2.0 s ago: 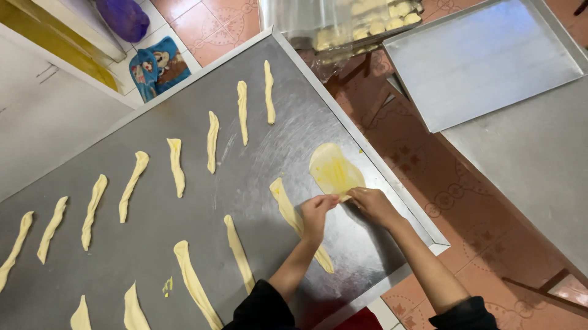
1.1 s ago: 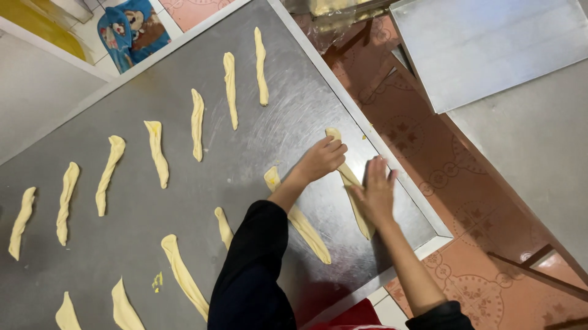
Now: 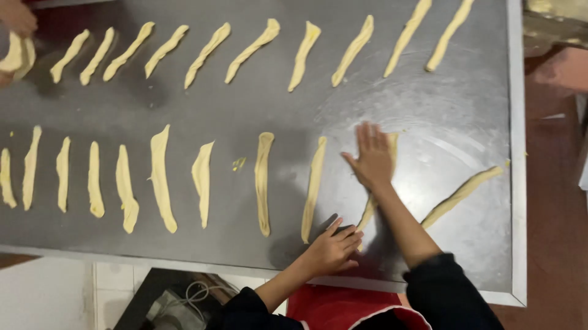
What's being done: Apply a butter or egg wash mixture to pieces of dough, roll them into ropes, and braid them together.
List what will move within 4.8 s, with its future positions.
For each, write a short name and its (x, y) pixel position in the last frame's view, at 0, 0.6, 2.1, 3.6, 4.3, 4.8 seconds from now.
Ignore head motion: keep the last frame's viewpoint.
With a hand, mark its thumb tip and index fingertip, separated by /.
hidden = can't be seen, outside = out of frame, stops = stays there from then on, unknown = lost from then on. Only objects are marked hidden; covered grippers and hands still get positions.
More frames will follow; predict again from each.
dough strip: (379, 188) (406, 197) hidden hidden hidden hidden
dough strip: (314, 188) (301, 171) (265, 224) hidden hidden hidden
dough strip: (202, 182) (202, 182) (182, 196) (171, 184) hidden hidden
dough strip: (126, 188) (126, 188) (126, 188) (139, 204) (160, 196) (160, 196)
dough strip: (95, 179) (95, 179) (95, 179) (95, 179) (114, 186) (124, 187)
dough strip: (62, 174) (62, 174) (62, 174) (62, 174) (62, 174) (86, 194)
left hand: (354, 262)/(360, 239) (293, 240)/(299, 222) (191, 224)/(188, 200) (133, 199)/(131, 189) (98, 218)/(97, 204) (68, 216)/(74, 210)
right hand: (341, 155)/(360, 127) (276, 160)/(294, 134) (207, 182)/(223, 153) (120, 182)/(119, 154) (120, 189)/(117, 163) (64, 173)/(77, 148)

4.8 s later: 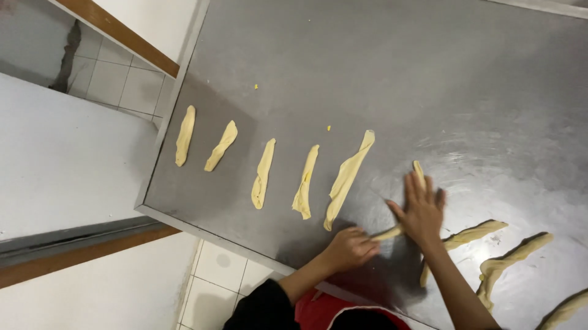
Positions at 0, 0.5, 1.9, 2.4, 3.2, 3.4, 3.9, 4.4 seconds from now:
dough strip: (395, 230) (419, 221) stops
dough strip: (347, 179) (349, 169) (334, 181) stops
dough strip: (263, 173) (263, 173) (252, 201) (259, 182) (259, 182) (259, 182) (259, 182) hidden
dough strip: (221, 145) (221, 145) (221, 145) (216, 166) (224, 168) (224, 168) hidden hidden
dough strip: (185, 135) (185, 135) (185, 135) (185, 135) (193, 141) (198, 144) hidden hidden
bundle of dough ropes: hidden hidden hidden hidden hidden hidden (231, 170) (262, 192)
left hand: (377, 254)/(374, 244) (332, 250)/(333, 223) (225, 211)/(230, 199) (191, 193)/(203, 169) (177, 170)/(179, 152) (188, 152)/(188, 138) (220, 184)/(223, 162) (256, 208)/(257, 184)
right hand: (387, 199)/(409, 172) (315, 162)/(336, 139) (267, 164)/(297, 157) (218, 152)/(232, 130) (209, 154)/(214, 132) (220, 145)/(222, 135) (251, 172)/(247, 154) (282, 184)/(278, 175)

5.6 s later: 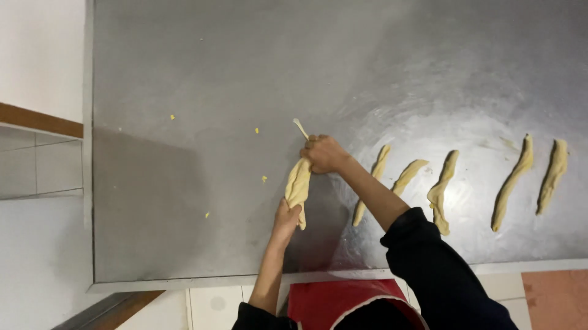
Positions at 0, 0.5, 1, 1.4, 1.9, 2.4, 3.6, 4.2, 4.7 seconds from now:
bundle of dough ropes: (299, 183) (372, 191) (418, 193) (463, 197) (518, 188) (568, 182) outside outside outside
left hand: (300, 205)/(296, 196) (367, 215)/(360, 202) (416, 214)/(405, 210) (456, 214)/(449, 207) (504, 203)/(500, 190) (557, 199)/(546, 191) outside outside outside
right hand: (313, 162)/(309, 155) (395, 170)/(387, 165) (438, 180)/(434, 170) (490, 179)/(481, 170) (543, 163)/(535, 154) outside/(583, 152) outside outside outside

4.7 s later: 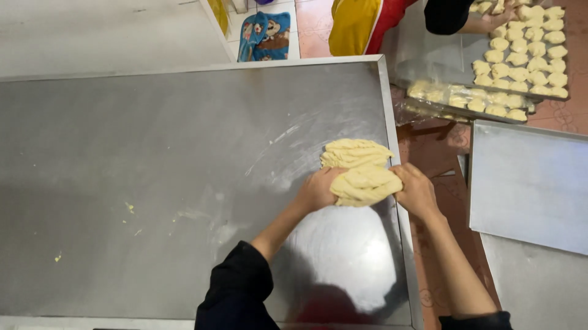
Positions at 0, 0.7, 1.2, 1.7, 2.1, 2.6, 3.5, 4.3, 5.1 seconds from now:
bundle of dough ropes: (366, 185) (354, 152) (398, 266) outside outside outside outside outside outside
left hand: (342, 194)/(344, 172) (342, 155)/(337, 142) (369, 288)/(369, 258) outside outside outside outside outside outside
right hand: (392, 185)/(388, 170) (373, 156)/(374, 137) (454, 267)/(452, 239) outside outside outside outside outside outside

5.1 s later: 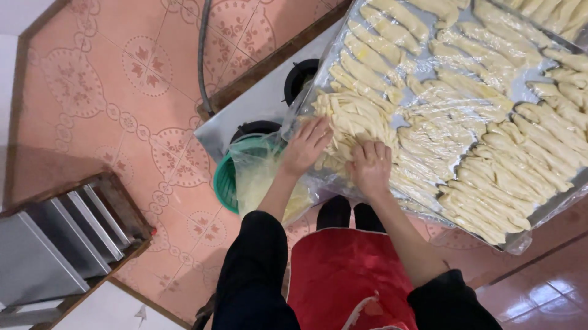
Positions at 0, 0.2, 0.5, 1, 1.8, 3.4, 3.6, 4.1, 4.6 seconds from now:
dough rope: hidden (321, 159) (360, 149) (506, 57) (510, 29) stops
left hand: (322, 144)/(331, 129) (328, 142)/(326, 123) (340, 145)/(345, 136) (476, 29)/(483, 23) (358, 98)/(375, 89) outside/(375, 4) (378, 28)/(384, 18) (351, 122)/(356, 108) (334, 153)/(335, 140)
right hand: (349, 160)/(352, 149) (322, 179)/(331, 170) (372, 168)/(381, 158) (513, 90)/(531, 78) (536, 71)/(533, 63) outside (492, 16)/(489, 8) (370, 135)/(375, 127) (355, 173)/(359, 164)

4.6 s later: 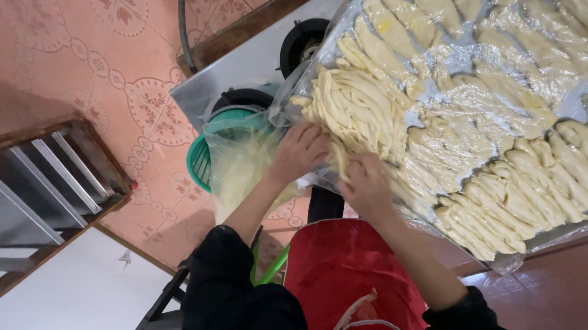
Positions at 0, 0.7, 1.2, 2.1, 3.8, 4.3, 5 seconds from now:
dough rope: (339, 158) (492, 121) (561, 48) (577, 45) stops
dough rope: hidden hidden hidden hidden (477, 15) outside outside
left hand: (323, 153)/(325, 139) (446, 120)/(464, 102) (518, 31)/(528, 8) (351, 110)/(363, 96) outside outside (361, 97)/(371, 85)
right hand: (344, 180)/(349, 173) (532, 154)/(542, 150) outside (388, 142)/(397, 124) (500, 65)/(509, 43) (510, 15)/(517, 6) (414, 104)/(412, 93)

